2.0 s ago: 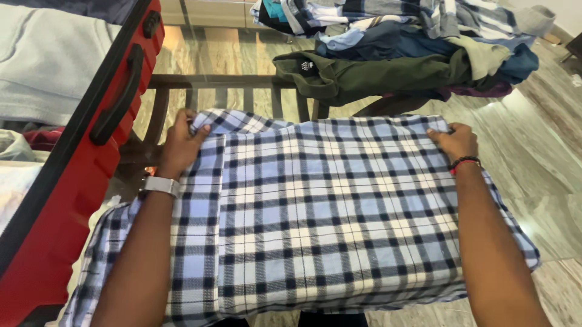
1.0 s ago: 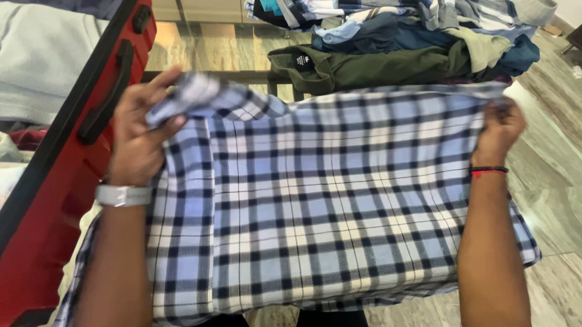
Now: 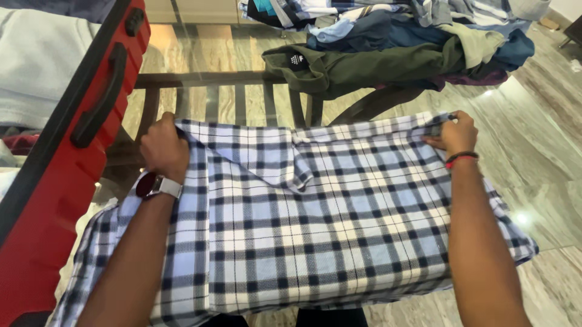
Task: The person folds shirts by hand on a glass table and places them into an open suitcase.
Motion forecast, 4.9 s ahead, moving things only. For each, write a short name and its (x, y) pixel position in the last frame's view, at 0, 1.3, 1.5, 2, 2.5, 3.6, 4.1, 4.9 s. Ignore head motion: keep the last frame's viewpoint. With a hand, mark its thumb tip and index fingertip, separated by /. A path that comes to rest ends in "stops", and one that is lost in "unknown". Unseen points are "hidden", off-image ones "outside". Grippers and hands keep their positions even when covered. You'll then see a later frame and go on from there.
blue and white plaid shirt: (305, 218) (305, 218) (307, 217) (303, 219) (305, 219) (301, 237) (300, 193) (302, 216)
left hand: (176, 136)/(172, 117) (166, 126)/(188, 120) (202, 138)/(195, 117) (175, 160)/(180, 143) (210, 187)/(203, 160) (190, 194)/(199, 166) (207, 217)/(214, 198) (209, 163)/(205, 144)
right hand: (449, 117)/(449, 114) (469, 123)/(440, 127) (435, 131)/(449, 118) (434, 133)/(442, 119) (427, 137)/(433, 132) (272, 198)/(272, 189) (283, 228)/(277, 224) (290, 162)/(290, 129)

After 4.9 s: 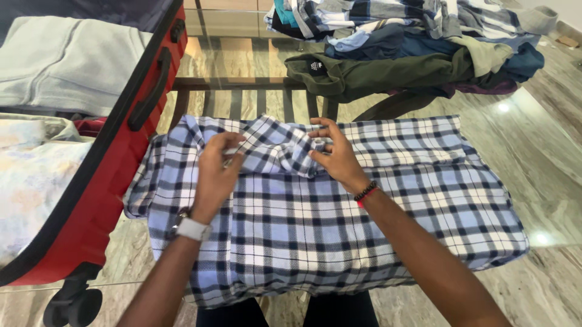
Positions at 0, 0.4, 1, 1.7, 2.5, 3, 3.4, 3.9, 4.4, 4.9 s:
blue and white plaid shirt: (320, 207) (320, 208) (309, 212) (317, 209) (319, 192) (325, 193) (320, 195) (315, 166) (318, 158) (316, 155)
left hand: (238, 151)/(236, 135) (225, 161)/(231, 142) (245, 162)/(253, 145) (246, 153)/(235, 130) (239, 115)/(237, 100) (195, 288)/(209, 273) (201, 290)/(212, 276) (189, 179)/(197, 177) (194, 157)/(192, 158) (198, 152)/(191, 156)
right hand: (310, 155)/(312, 124) (318, 164)/(323, 145) (296, 182)/(294, 153) (390, 139)/(402, 120) (411, 106)/(412, 104) (529, 254)/(514, 228) (514, 265)/(493, 242) (489, 164)/(488, 168) (469, 149)/(472, 148) (450, 151)/(461, 152)

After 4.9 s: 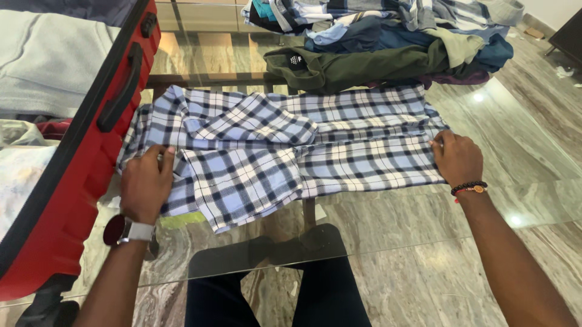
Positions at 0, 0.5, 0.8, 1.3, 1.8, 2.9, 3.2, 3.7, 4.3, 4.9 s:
left hand: (173, 151)/(166, 155) (170, 172)/(169, 166) (181, 192)/(201, 170) (203, 193)/(216, 177) (203, 146)/(216, 137) (211, 164)/(209, 157) (221, 175)/(211, 147) (208, 183)/(201, 151) (243, 177)/(243, 152) (210, 138)/(220, 124)
right hand: (429, 142)/(439, 142) (448, 151)/(458, 150) (394, 161)/(391, 149) (278, 185)/(273, 166) (291, 144)/(282, 129) (290, 164)/(278, 139) (290, 166)/(277, 141) (295, 165)/(293, 139) (257, 187)/(250, 158) (290, 146)/(282, 138)

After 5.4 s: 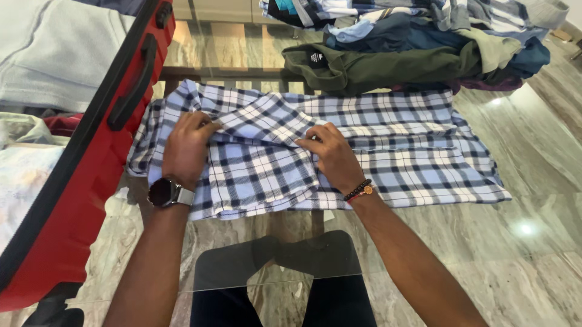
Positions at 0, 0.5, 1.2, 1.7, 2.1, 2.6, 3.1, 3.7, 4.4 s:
blue and white plaid shirt: (307, 153) (317, 150) (317, 150) (320, 151) (320, 150) (321, 151) (321, 150) (319, 152) (327, 171)
left hand: (205, 137)/(220, 127) (222, 142)/(231, 129) (257, 158)/(257, 130) (258, 156)/(258, 129) (258, 155)/(258, 128) (257, 155)/(257, 129) (257, 155)/(257, 129) (257, 160)/(257, 133) (238, 161)/(234, 142)
right hand: (318, 151)/(297, 144) (290, 165)/(291, 136) (402, 135)/(399, 122) (470, 128)/(460, 124) (460, 141)/(456, 138) (452, 146)/(450, 141) (451, 139)/(444, 126) (406, 156)/(406, 133) (468, 175)/(472, 154)

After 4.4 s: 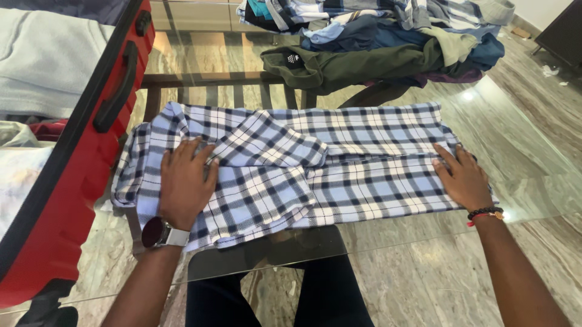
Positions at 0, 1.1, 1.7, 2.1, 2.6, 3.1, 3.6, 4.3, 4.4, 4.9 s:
blue and white plaid shirt: (305, 167) (304, 170) (303, 169) (304, 169) (302, 168) (302, 169) (239, 171) stops
left hand: (219, 163)/(214, 145) (206, 176)/(198, 153) (205, 176)/(198, 153) (205, 176)/(198, 153) (205, 175)/(198, 153) (205, 176)/(197, 153) (191, 170)/(184, 145) (172, 164)/(163, 155) (191, 169)/(169, 151) (151, 160)/(144, 143)
right hand: (435, 164)/(437, 144) (472, 181)/(483, 161) (460, 170)/(474, 153) (444, 158)/(446, 137) (432, 159)/(429, 133) (437, 139)/(432, 114) (228, 130)/(222, 112) (295, 150)/(298, 130) (297, 152)/(300, 133) (296, 152)/(302, 137)

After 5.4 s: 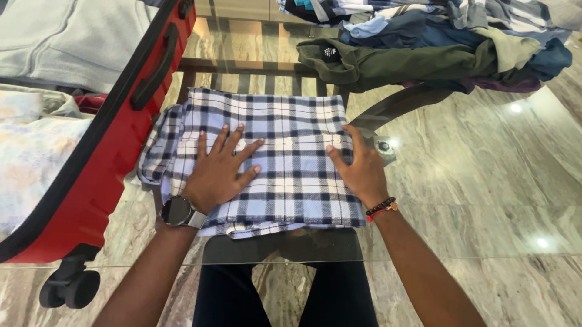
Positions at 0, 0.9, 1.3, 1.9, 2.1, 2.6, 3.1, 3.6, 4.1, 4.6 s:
blue and white plaid shirt: (266, 160) (307, 193) (303, 194) (308, 191) (308, 193) (315, 197) (346, 43) (323, 189) (329, 195) (328, 193)
left hand: (259, 169)/(260, 141) (278, 181)/(282, 162) (261, 188)/(268, 174) (308, 204)/(309, 178) (329, 144)/(331, 126) (325, 120)/(335, 116) (262, 22)/(264, 28) (250, 273)/(274, 263) (267, 187)/(250, 181) (263, 169)/(253, 147)
right hand: (328, 149)/(344, 126) (378, 197)/(385, 162) (377, 211)/(392, 164) (384, 209)/(388, 161) (387, 201)/(386, 147) (399, 192)/(388, 130) (435, 50)/(450, 35) (406, 263)/(363, 243) (377, 184)/(400, 164) (384, 174)/(385, 154)

